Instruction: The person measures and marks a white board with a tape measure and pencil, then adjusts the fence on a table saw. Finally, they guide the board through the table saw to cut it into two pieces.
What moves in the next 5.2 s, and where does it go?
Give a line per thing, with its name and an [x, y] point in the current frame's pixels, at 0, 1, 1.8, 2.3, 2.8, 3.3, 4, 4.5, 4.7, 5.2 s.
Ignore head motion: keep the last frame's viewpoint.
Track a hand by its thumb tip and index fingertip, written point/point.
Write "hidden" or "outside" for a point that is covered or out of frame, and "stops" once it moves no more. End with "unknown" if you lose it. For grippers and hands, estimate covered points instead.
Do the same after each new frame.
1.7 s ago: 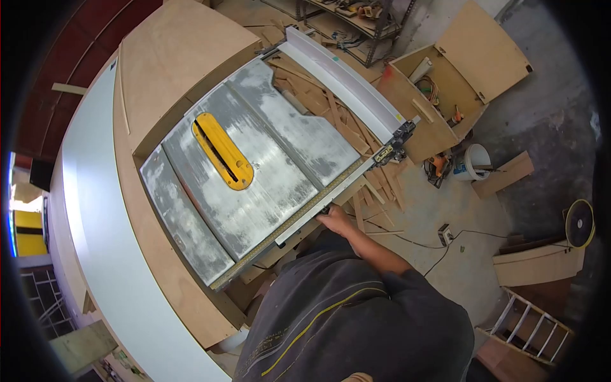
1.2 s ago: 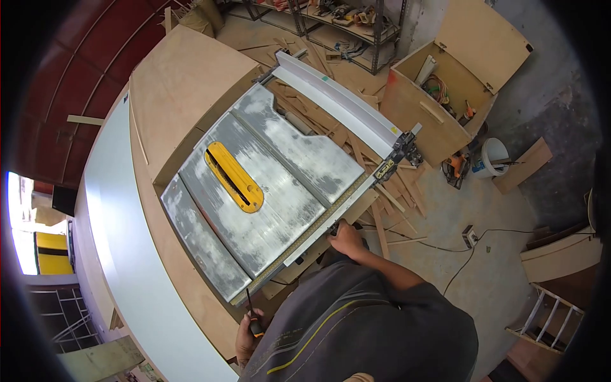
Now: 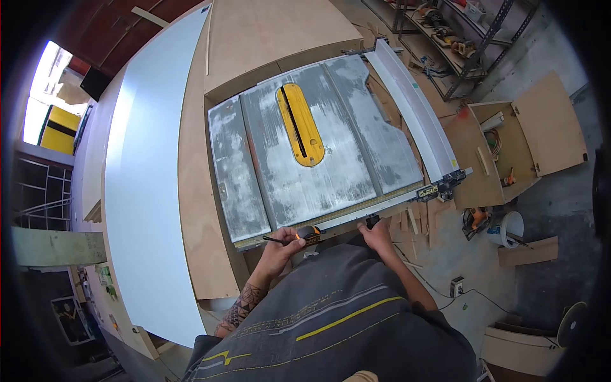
orange and black tape measure: [307, 235] [232, 199] [235, 168] [251, 161] [255, 161] [256, 162] [256, 162] stops
left hand: [299, 242]/[298, 235] [237, 199]/[239, 195] [238, 165]/[239, 166] [253, 155]/[253, 155] [258, 156]/[257, 156] [257, 157]/[256, 157] [257, 158]/[256, 157] [257, 158]/[256, 158] [257, 158]/[256, 158] [255, 164]/[254, 163]
right hand: [360, 224]/[376, 220] [399, 150]/[399, 149] [384, 218]/[392, 218] [365, 222]/[374, 220] [364, 225]/[367, 224] [366, 222]/[372, 224] [366, 223]/[371, 227] [365, 223]/[372, 227] [366, 222]/[373, 225] [372, 223]/[370, 222]

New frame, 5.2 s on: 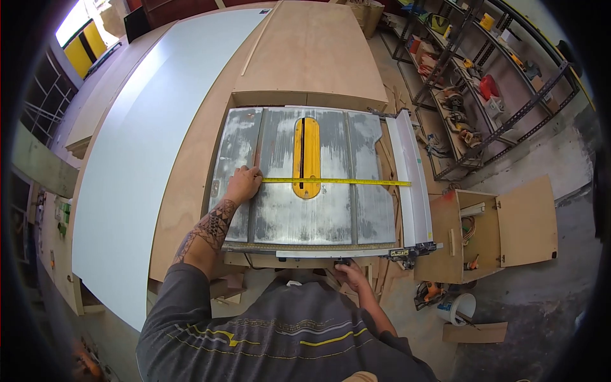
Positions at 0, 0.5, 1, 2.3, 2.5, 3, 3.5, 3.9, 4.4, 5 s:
orange and black tape measure: [256, 180] [256, 249] [284, 296] [256, 323] [269, 309] [253, 311] [233, 299] [231, 286] [221, 283] [221, 282]
left hand: [257, 177]/[255, 175] [261, 250]/[257, 251] [288, 296]/[286, 300] [252, 321]/[259, 320] [267, 309]/[269, 303] [247, 333]/[245, 322] [233, 324]/[236, 321] [219, 315]/[220, 314] [209, 303]/[214, 308] [202, 302]/[203, 303]
right hand: [338, 266]/[337, 265] [363, 248]/[363, 245] [368, 235]/[365, 234] [338, 260]/[332, 262] [278, 290]/[277, 289] [253, 296]/[250, 292] [236, 286]/[233, 277] [235, 272]/[230, 272] [219, 270]/[221, 272] [224, 271]/[220, 274]

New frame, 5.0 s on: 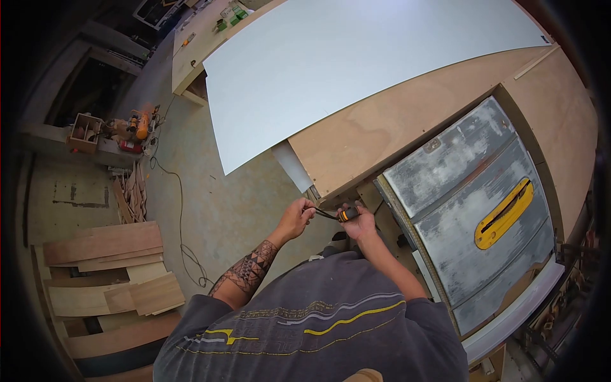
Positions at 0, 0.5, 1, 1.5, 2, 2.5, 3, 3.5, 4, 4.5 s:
orange and black tape measure: [347, 214] [347, 211] [345, 209] [329, 206] [329, 206] [329, 206] hidden hidden hidden hidden
large white board: [358, 59] [358, 59] [358, 59] [339, 66] [355, 56] [357, 65] [374, 72] [378, 95] [367, 110] [339, 137]
left hand: [314, 212]/[313, 211] [314, 197]/[316, 196] [307, 198]/[309, 195] [206, 156]/[221, 158] [226, 168]/[230, 171] [217, 169]/[233, 172] [221, 141]/[228, 139] [205, 174]/[204, 176] [214, 181]/[217, 187] [223, 245]/[235, 249]
right hand: [358, 206]/[352, 203] [357, 207]/[347, 203] [364, 212]/[357, 206] [407, 223]/[407, 217] [403, 221]/[400, 215] [267, 255]/[262, 249] [79, 275]/[80, 271] [288, 270]/[317, 283] [291, 286]/[316, 297] [333, 313]/[362, 316]

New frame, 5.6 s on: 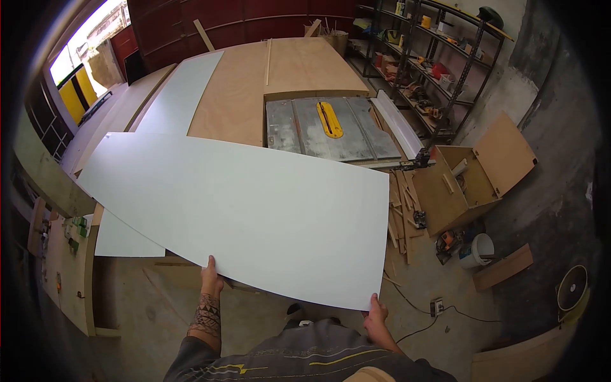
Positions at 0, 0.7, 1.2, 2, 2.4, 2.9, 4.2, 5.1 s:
large white board: [234, 205] [268, 198] [289, 190] [286, 190] [287, 186] [288, 187] [285, 184] [283, 176]
left hand: [210, 255]/[212, 254] [283, 255]/[286, 254] [294, 249]/[300, 253] [198, 244]/[206, 247] [202, 240]/[211, 238] [202, 243]/[212, 240] [206, 239]/[215, 236] [206, 229]/[215, 228]
right hand: [375, 293]/[372, 300] [430, 228]/[429, 238] [434, 217]/[434, 224] [401, 222]/[399, 228] [403, 221]/[402, 227] [402, 222]/[402, 228] [404, 215]/[400, 223] [402, 207]/[397, 215]

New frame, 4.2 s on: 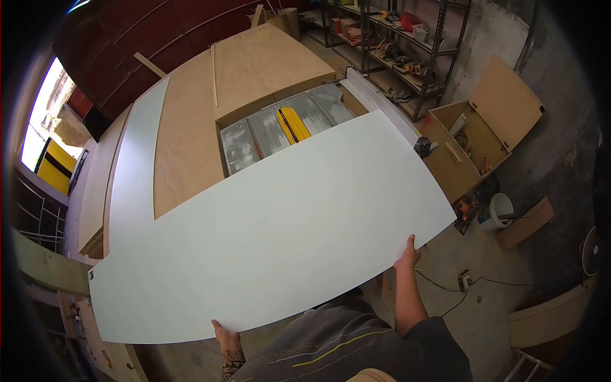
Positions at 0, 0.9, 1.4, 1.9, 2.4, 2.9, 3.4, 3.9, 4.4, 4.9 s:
large white board: [265, 241] [260, 232] [255, 223] [253, 215] [245, 215] [241, 220] [241, 208] [239, 206] [242, 205] [242, 189]
left hand: [211, 317]/[218, 310] [207, 307]/[215, 302] [205, 300]/[212, 293] [204, 289]/[210, 287] [210, 288]/[215, 293] [208, 306]/[192, 293] [202, 301]/[194, 269] [203, 298]/[194, 264] unknown
right hand: [412, 233]/[409, 239] [408, 225]/[404, 231] [403, 217]/[401, 224] [398, 209]/[397, 216] [393, 209]/[410, 214] [383, 230]/[375, 201] [382, 219]/[371, 192] [381, 212]/[368, 188] [359, 230]/[367, 192] unknown

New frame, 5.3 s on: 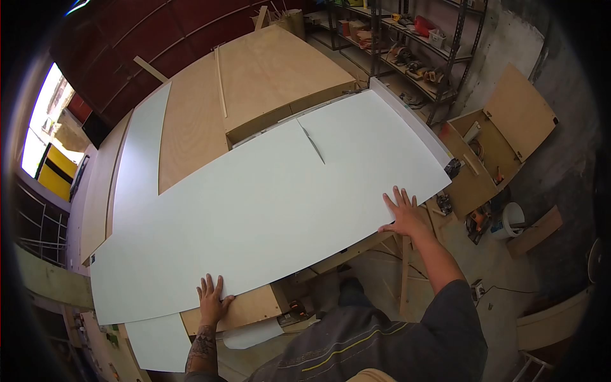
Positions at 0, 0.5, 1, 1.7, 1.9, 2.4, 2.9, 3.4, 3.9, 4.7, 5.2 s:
large white board: [262, 207] [261, 197] [256, 183] [253, 167] [252, 163] [252, 156] [246, 155] [242, 152] [232, 153] [202, 170] [185, 180]
small white board piece: hidden hidden hidden hidden hidden hidden hidden hidden [342, 110] [340, 110] [328, 90]

